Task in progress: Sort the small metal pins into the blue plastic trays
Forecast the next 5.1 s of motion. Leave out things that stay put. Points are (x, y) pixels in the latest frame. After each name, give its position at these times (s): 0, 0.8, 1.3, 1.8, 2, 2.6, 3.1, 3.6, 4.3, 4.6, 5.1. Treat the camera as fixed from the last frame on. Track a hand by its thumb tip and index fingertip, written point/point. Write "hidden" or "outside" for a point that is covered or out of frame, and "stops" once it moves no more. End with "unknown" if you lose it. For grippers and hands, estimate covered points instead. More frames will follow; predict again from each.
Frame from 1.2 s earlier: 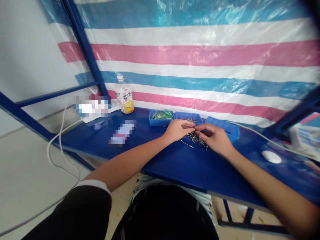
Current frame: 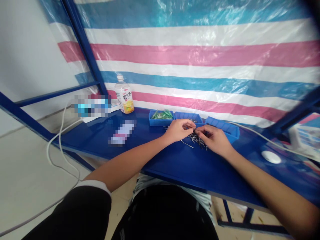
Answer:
left hand: (193, 129)/(196, 128) (199, 141)/(202, 138) (201, 150)/(209, 153) (194, 140)/(196, 143) (194, 136)/(197, 139) (198, 129)/(199, 127) (200, 129)/(200, 126) (195, 129)/(199, 127) (196, 127)/(188, 122) (196, 131)/(191, 125) (194, 124)/(192, 120)
right hand: (197, 132)/(195, 132) (206, 121)/(204, 125) (215, 117)/(212, 124) (209, 120)/(206, 126) (208, 121)/(204, 127) (197, 132)/(199, 132) (196, 134)/(201, 131) (198, 130)/(200, 130) (199, 130)/(197, 126) (197, 134)/(194, 131) (199, 126)/(198, 129)

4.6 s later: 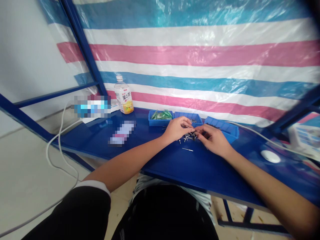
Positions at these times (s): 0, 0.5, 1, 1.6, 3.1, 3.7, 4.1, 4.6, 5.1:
thin metal pin: (187, 149) (187, 149) (188, 149) (200, 132) hidden hidden hidden hidden hidden
left hand: (196, 131)/(191, 125) (193, 124)/(191, 120) (190, 119)/(189, 117) (194, 125)/(196, 125) (199, 132)/(199, 129) (192, 123)/(193, 120) stops
right hand: (196, 134)/(193, 131) (198, 126)/(197, 129) (188, 152)/(186, 149) (198, 137)/(198, 129) (196, 133)/(196, 133) (197, 125)/(196, 128) (201, 130)/(198, 129) (202, 134)/(199, 134) (202, 133)/(199, 133)

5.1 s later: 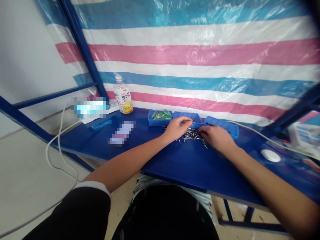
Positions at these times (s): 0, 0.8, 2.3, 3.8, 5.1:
left hand: (192, 122)/(193, 122) (193, 123)/(194, 123) (196, 128)/(196, 127) (194, 131)/(190, 124) (198, 141)/(200, 136)
right hand: (202, 133)/(199, 133) (202, 134)/(200, 132) (195, 131)/(199, 128) (197, 129)/(196, 125) (210, 118)/(207, 124)

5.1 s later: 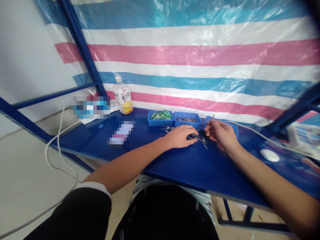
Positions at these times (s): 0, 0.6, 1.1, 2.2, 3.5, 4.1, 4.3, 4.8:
left hand: (197, 141)/(200, 136) (193, 140)/(196, 142) (191, 138)/(194, 141) (194, 126)/(197, 125) (196, 129)/(196, 126) (197, 128)/(195, 119) (196, 128)/(197, 121) (194, 131)/(192, 116)
right hand: (210, 118)/(207, 124) (197, 134)/(190, 134) (199, 133)/(194, 133) (197, 128)/(198, 125) (196, 132)/(196, 128) (199, 132)/(197, 125) (197, 130)/(197, 129) (195, 131)/(194, 130)

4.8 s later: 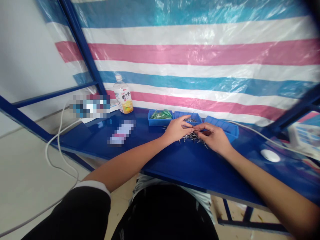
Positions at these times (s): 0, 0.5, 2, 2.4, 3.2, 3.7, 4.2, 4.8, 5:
left hand: (195, 130)/(192, 116) (194, 131)/(194, 118) (194, 127)/(195, 123) (194, 128)/(194, 125) (194, 128)/(195, 127) (194, 129)/(195, 128) (193, 131)/(194, 126) (194, 130)/(199, 128) (193, 129)/(196, 127)

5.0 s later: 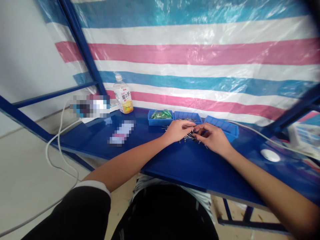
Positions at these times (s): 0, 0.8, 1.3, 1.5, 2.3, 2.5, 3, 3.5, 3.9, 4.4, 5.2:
left hand: (193, 129)/(196, 127) (195, 133)/(190, 128) (196, 129)/(196, 125) (195, 129)/(198, 127) (195, 130)/(191, 125) (193, 122)/(190, 119) (188, 117)/(188, 117) (188, 117)/(189, 118) (191, 121)/(192, 120) (193, 127)/(195, 125) (193, 129)/(190, 122)
right hand: (194, 133)/(195, 130) (197, 134)/(196, 133) (200, 132)/(198, 127) (197, 131)/(198, 130) (197, 130)/(196, 131) (196, 130)/(196, 132) (195, 132)/(194, 132) (197, 134)/(192, 134) (198, 129)/(199, 126) (196, 131)/(198, 127) (199, 127)/(200, 125)

